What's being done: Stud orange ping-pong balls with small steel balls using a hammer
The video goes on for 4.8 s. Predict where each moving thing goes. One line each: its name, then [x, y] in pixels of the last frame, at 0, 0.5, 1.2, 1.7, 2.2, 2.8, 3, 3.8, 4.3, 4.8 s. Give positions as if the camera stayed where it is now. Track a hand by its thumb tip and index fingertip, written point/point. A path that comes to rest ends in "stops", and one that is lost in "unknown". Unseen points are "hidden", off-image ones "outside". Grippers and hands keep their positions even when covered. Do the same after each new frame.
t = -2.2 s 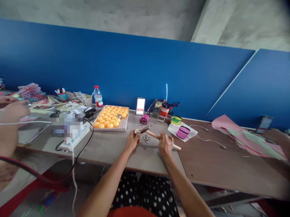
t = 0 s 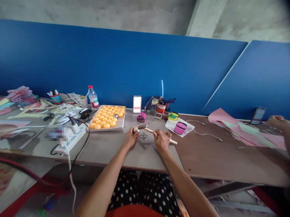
wooden-handled hammer: [156, 134] [156, 134] [156, 135] [157, 133] [157, 134] [157, 134] [164, 132] [167, 137] stops
right hand: [152, 132]/[154, 134] [152, 132]/[154, 134] [153, 132]/[155, 135] [154, 132]/[156, 134] [153, 132]/[155, 135] [154, 132]/[156, 134] [159, 130]/[162, 131] [152, 135]/[149, 133] [148, 135]/[146, 136] [149, 132]/[148, 132]

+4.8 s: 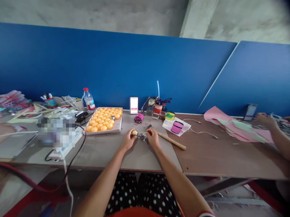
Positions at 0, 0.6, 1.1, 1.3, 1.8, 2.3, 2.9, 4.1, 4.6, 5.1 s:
right hand: [147, 133]/[146, 133] [143, 135]/[142, 135] [142, 137]/[141, 137] [142, 137]/[140, 137] [142, 137]/[141, 138] [142, 138]/[142, 139] [142, 138]/[143, 138] [146, 137]/[144, 138] [151, 133]/[148, 134] [147, 134]/[146, 135]

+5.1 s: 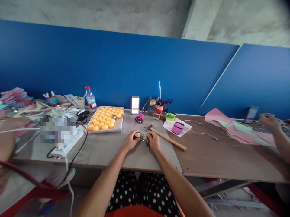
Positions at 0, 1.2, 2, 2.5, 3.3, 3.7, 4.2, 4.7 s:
right hand: [148, 134]/[147, 135] [143, 138]/[142, 139] [143, 137]/[143, 138] [148, 138]/[146, 133] [147, 135]/[145, 135] [143, 137]/[141, 136] stops

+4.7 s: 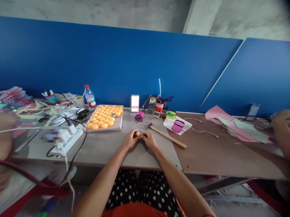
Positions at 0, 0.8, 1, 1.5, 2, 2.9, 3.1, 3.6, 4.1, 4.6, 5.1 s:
wooden-handled hammer: [166, 136] [166, 136] [166, 135] [165, 136] [157, 134] [154, 135] [153, 135] [166, 133] [166, 136] stops
partly studded orange ping-pong ball: [138, 134] [136, 132] [136, 132] [136, 131] [133, 129] [132, 130] [131, 129] [133, 130] [135, 131] stops
left hand: [140, 137]/[138, 131] [138, 135]/[138, 130] [138, 135]/[138, 130] [137, 132]/[137, 128] [136, 133]/[134, 125] [135, 132]/[133, 127] [136, 132]/[134, 128] [136, 134]/[134, 128] [136, 135]/[136, 128] stops
right hand: [142, 136]/[141, 136] [154, 130]/[154, 129] [158, 133]/[158, 130] [160, 131]/[159, 131] [153, 132]/[151, 130] [152, 134]/[149, 131] [150, 134]/[148, 133] [161, 128]/[160, 126] [152, 132]/[150, 130] [153, 130]/[151, 130] [144, 127]/[144, 127]

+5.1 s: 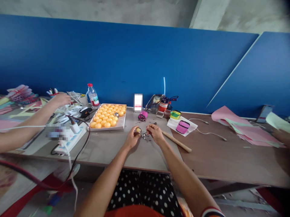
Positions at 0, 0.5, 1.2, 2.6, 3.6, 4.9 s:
partly studded orange ping-pong ball: [138, 131] [136, 130] [136, 131] [140, 122] stops
left hand: [140, 134]/[139, 127] [138, 132]/[136, 127] [139, 132]/[137, 128] [141, 123]/[140, 121] [142, 125]/[141, 122] [141, 122]/[140, 121]
right hand: [147, 127]/[147, 127] [143, 128]/[143, 129] [144, 129]/[143, 131] [145, 121]/[145, 123] [144, 123]/[144, 125] [148, 120]/[148, 120]

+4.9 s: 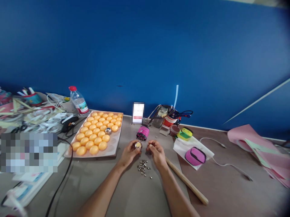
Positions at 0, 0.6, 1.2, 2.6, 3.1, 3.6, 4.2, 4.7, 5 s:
partly studded orange ping-pong ball: [138, 145] [130, 143] [130, 146] [130, 145] [130, 147] [134, 147] [134, 147] [137, 147] [138, 148]
left hand: [140, 148]/[140, 142] [124, 138]/[133, 139] [125, 139]/[132, 142] [127, 138]/[132, 141] [130, 141]/[133, 141] [133, 142]/[136, 143] [133, 141]/[137, 142] [136, 145]/[138, 142] [136, 144]/[140, 144]
right hand: [150, 144]/[150, 143] [156, 151]/[160, 143] [159, 147]/[157, 148] [157, 147]/[156, 147] [162, 148]/[161, 149] [151, 148]/[148, 147] [147, 147]/[146, 148] [145, 149]/[145, 149] [142, 150]/[143, 151]

